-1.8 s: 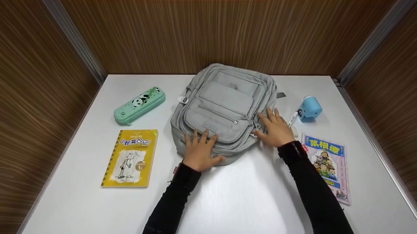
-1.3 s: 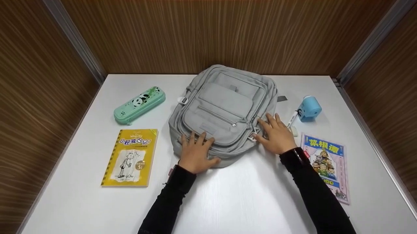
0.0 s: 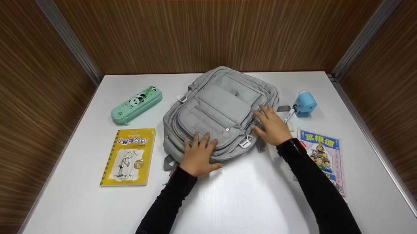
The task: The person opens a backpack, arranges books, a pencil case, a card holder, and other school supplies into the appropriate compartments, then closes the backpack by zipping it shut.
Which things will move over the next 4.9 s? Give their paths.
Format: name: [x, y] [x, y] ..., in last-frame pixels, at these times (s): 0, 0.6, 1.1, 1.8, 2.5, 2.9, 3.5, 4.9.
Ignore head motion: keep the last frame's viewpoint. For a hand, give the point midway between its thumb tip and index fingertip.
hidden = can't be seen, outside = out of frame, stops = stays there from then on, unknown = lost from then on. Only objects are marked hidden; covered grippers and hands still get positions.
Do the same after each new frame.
left hand: [222, 151] [223, 151] [220, 153] [208, 154] [200, 154] [200, 154] [206, 155] [196, 151]
right hand: [256, 119] [260, 123] [264, 130] [265, 153] [267, 154] [264, 156] [254, 162] [260, 156]

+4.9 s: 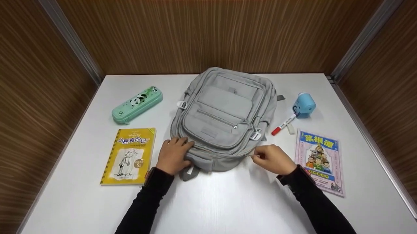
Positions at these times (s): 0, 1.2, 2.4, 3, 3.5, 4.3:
left hand: [196, 150] [209, 157] [211, 157] [188, 137] [192, 141] [196, 142]
right hand: [260, 156] [244, 158] [236, 160] [250, 159] [246, 163] [236, 167]

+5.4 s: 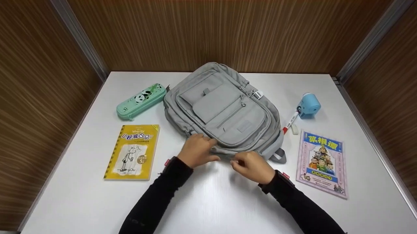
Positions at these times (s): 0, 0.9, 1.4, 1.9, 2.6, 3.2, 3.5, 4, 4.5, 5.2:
left hand: [219, 149] [194, 130] [195, 131] [198, 135] [206, 138] [208, 140] [212, 142] [221, 143] [214, 141] [199, 130]
right hand: [237, 163] [237, 160] [229, 160] [227, 157] [222, 157] [224, 158] [246, 131] [260, 125] [261, 130] [252, 144]

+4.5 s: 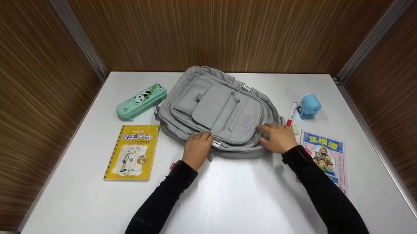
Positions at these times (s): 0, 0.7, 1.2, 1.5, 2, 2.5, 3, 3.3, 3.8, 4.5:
left hand: [214, 141] [199, 130] [230, 143] [237, 153] [230, 150] [215, 147] [202, 144] [206, 142] [225, 159] [228, 158]
right hand: [261, 130] [252, 144] [262, 122] [263, 124] [262, 129] [254, 138] [248, 142] [250, 143] [250, 154] [249, 149]

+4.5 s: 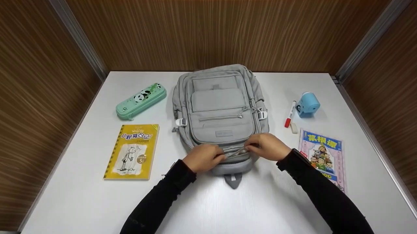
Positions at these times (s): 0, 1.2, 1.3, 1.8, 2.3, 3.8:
left hand: [228, 157] [227, 142] [226, 140] [224, 130] [224, 119] [223, 116]
right hand: [249, 148] [263, 134] [269, 135] [314, 141] [337, 160] [343, 150]

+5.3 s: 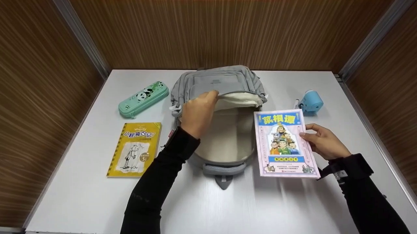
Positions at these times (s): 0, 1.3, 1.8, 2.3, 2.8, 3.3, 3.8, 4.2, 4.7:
pink illustrated book: [285, 143] [221, 121] [220, 123] [220, 125] stops
left hand: [221, 95] [223, 94] [223, 96] [222, 96] [223, 102] [224, 109] [224, 113] [217, 111] [154, 127]
right hand: [302, 130] [233, 103] unknown

